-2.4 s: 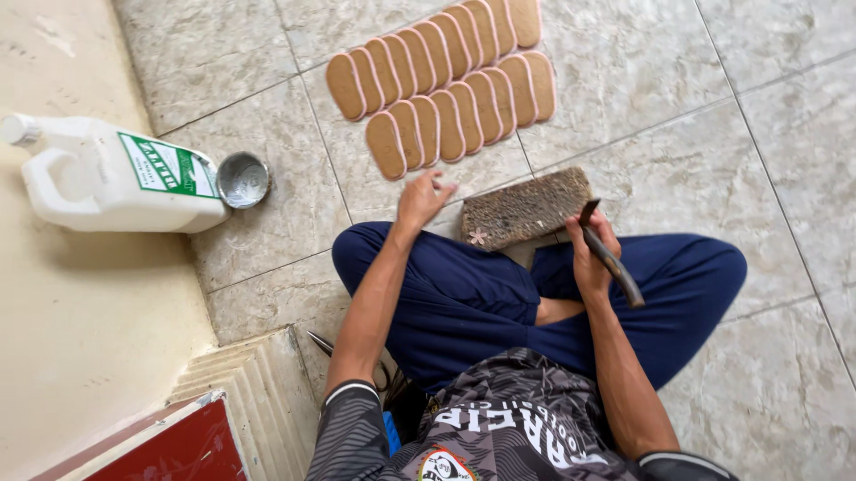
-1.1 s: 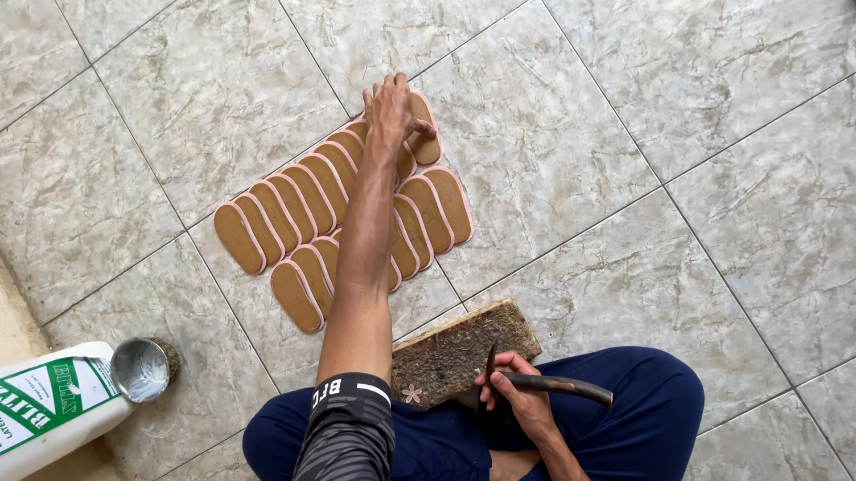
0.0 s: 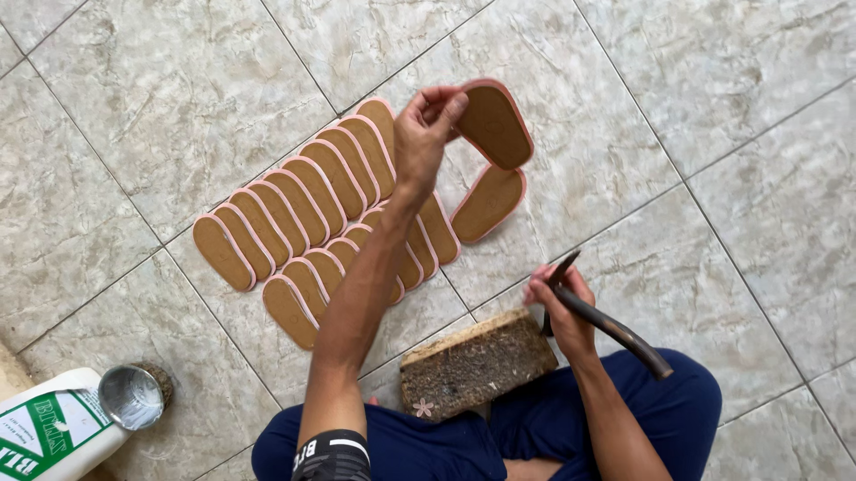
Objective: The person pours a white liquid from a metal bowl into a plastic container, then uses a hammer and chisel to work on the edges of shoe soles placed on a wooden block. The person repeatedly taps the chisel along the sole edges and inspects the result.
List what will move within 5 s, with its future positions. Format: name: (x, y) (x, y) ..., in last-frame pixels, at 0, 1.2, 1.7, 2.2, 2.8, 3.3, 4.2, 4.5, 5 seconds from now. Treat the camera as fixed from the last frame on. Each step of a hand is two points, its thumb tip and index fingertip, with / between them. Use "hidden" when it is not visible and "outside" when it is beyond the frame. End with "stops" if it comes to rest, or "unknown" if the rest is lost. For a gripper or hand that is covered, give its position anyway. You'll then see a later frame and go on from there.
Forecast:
dark metal cobbler's hammer: (591, 315) (528, 220) (587, 267) (470, 378) (476, 386) stops
tan sole with pink edging: (494, 124) (463, 164) (530, 203) stops
tan sole with pink edging: (488, 203) (450, 204) (457, 213) stops
bunch of tan pink-edged soles: (361, 150) (361, 150) (361, 150) (361, 150) (364, 147) (341, 161) (544, 213) (551, 220) (544, 233)
tan sole with pink edging: hidden hidden hidden hidden hidden (324, 179) (514, 227) (528, 236) (527, 251)
left hand: (460, 97)/(458, 90) (476, 234)/(451, 213) (445, 296)/(439, 287) (460, 327)/(459, 308) (349, 214)/(326, 191) (353, 211)/(333, 181) (453, 269)/(451, 255) (430, 289)/(428, 274) (275, 249)/(261, 242)
right hand: (536, 283)/(545, 277) (479, 184)/(490, 178) (558, 237)/(579, 228) (491, 332)/(467, 305) (342, 158)/(408, 118) (326, 173)/(345, 139) (519, 229)/(575, 186) (534, 235)/(577, 195) (364, 213)/(377, 177)

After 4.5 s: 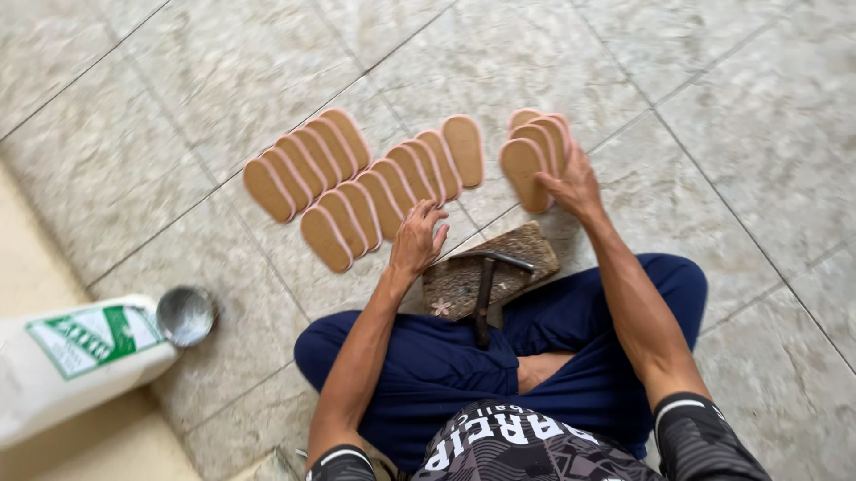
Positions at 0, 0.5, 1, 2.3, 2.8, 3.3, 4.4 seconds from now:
dark metal cobbler's hammer: (484, 289) (484, 289) (484, 289) (484, 289) (484, 289) (484, 289) (588, 250)
tan sole with pink edging: (526, 175) (524, 175) (524, 175) (561, 160) (489, 252) (460, 240) (452, 252)
left hand: (443, 226)/(441, 214) (310, 195)/(299, 190) (310, 202)/(289, 191) (408, 222)/(403, 211) (470, 257)/(469, 241) (441, 244)/(444, 236) (432, 248)/(427, 233)
right hand: (530, 171)/(565, 139) (386, 151)/(398, 122) (292, 168)/(322, 140) (547, 178)/(558, 169) (583, 269)/(574, 261) (561, 269)/(561, 261) (586, 239)/(580, 239)

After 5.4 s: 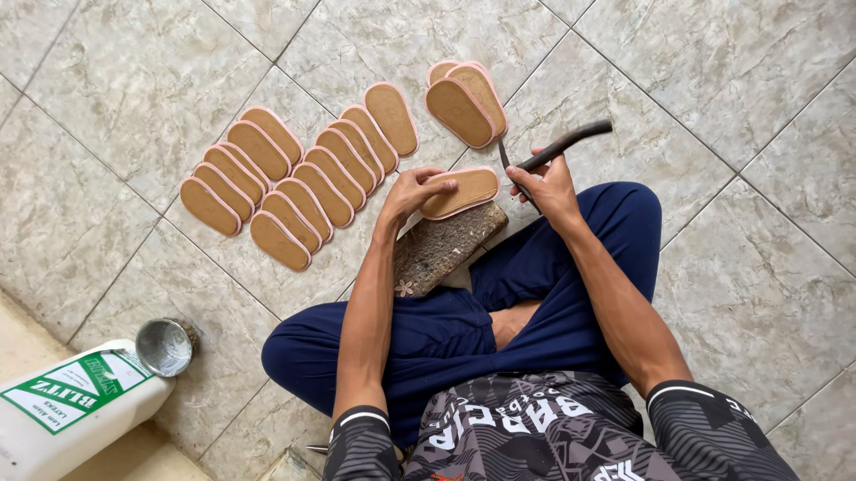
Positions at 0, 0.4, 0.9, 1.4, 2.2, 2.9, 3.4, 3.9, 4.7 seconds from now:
dark metal cobbler's hammer: (546, 155) (514, 142) (508, 143) (498, 151) (513, 151) (515, 162) (516, 172) (506, 160) (511, 163)
tan sole with pink edging: (459, 192) (478, 213) (480, 217) (481, 217) (484, 219) (484, 221) (488, 222) stops
left hand: (457, 190)/(451, 180) (477, 207)/(473, 197) (475, 211)/(470, 201) (474, 211)/(474, 201) (475, 211)/(468, 195) (479, 211)/(471, 200) stops
right hand: (508, 165)/(532, 144) (496, 178)/(519, 135) (502, 171)/(523, 156) (491, 192)/(524, 188) (496, 193)/(529, 165) (499, 206)/(534, 174) (500, 209)/(535, 180) (494, 201)/(524, 171) (496, 201)/(528, 178)

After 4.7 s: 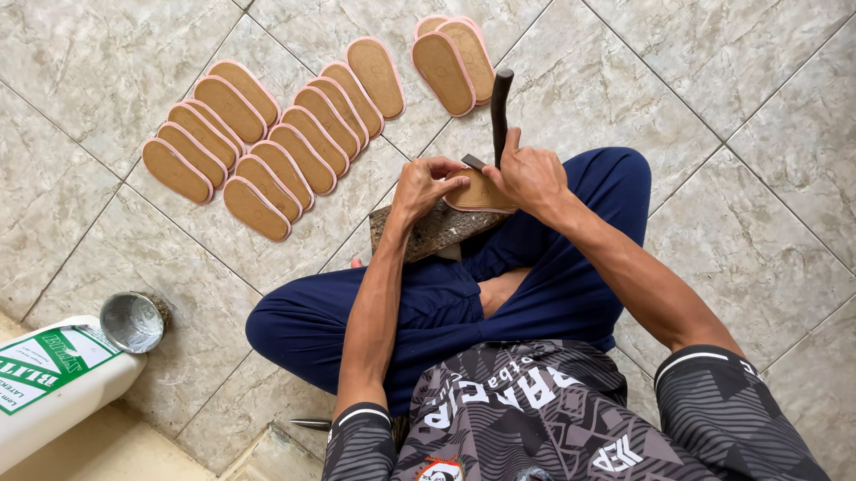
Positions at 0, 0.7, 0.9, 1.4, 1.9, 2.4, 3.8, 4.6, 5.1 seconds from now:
right hand: (485, 169)/(518, 145) (488, 170)/(522, 139) (493, 168)/(527, 133) (487, 170)/(515, 130) (486, 163)/(517, 117) (496, 161)/(524, 119) (487, 163)/(505, 123) stops

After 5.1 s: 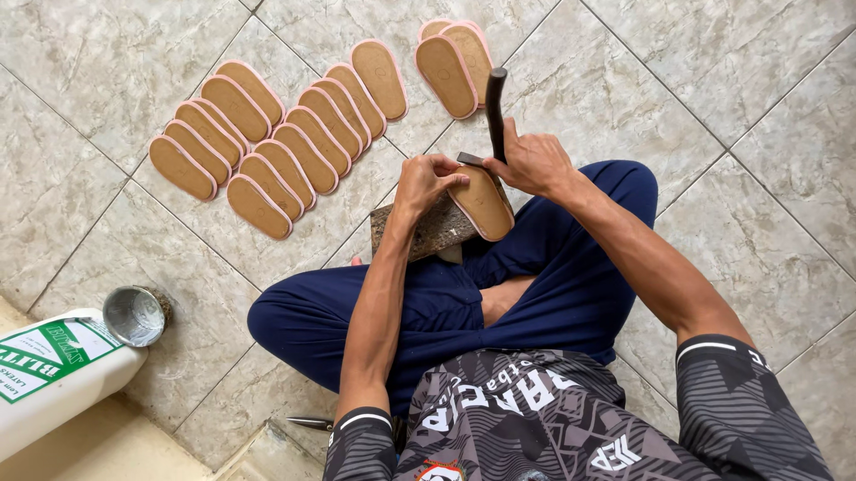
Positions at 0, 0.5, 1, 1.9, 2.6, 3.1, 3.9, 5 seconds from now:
dark metal cobbler's hammer: (496, 126) (503, 126) (492, 125) (492, 126) (490, 125) (502, 118) (517, 129) (494, 126)
tan sole with pink edging: (481, 202) (480, 203) (480, 203) (474, 203) (472, 207) (462, 204) stops
right hand: (487, 161)/(512, 128) (495, 162)/(518, 126) (489, 162)/(511, 119) (490, 162)/(511, 122) (489, 161)/(508, 117) (490, 156)/(515, 117) (500, 164)/(529, 124) (488, 162)/(512, 130)

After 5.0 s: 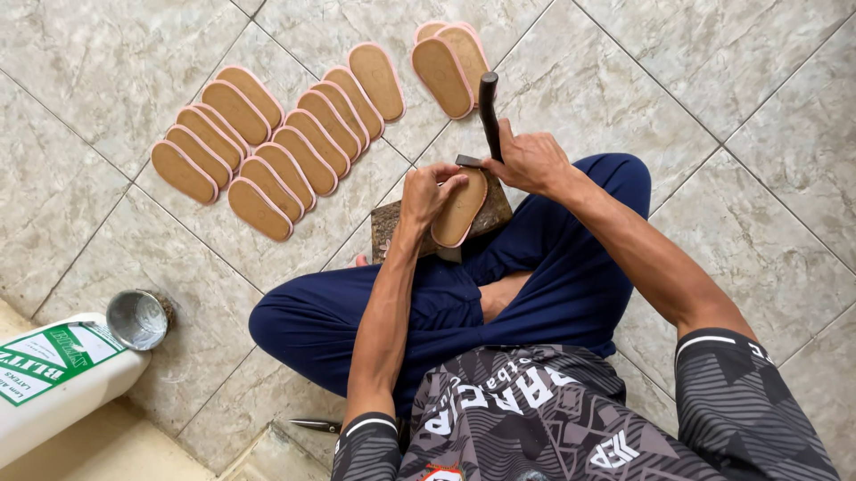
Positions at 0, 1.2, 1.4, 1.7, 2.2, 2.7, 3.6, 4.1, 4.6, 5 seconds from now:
dark metal cobbler's hammer: (491, 126) (495, 126) (498, 121) (489, 128) (506, 123) (497, 132) (500, 131) (495, 120) (506, 118) (488, 134)
tan sole with pink edging: (459, 207) (456, 205) (458, 203) (461, 204) (461, 195) (463, 198) (465, 193) stops

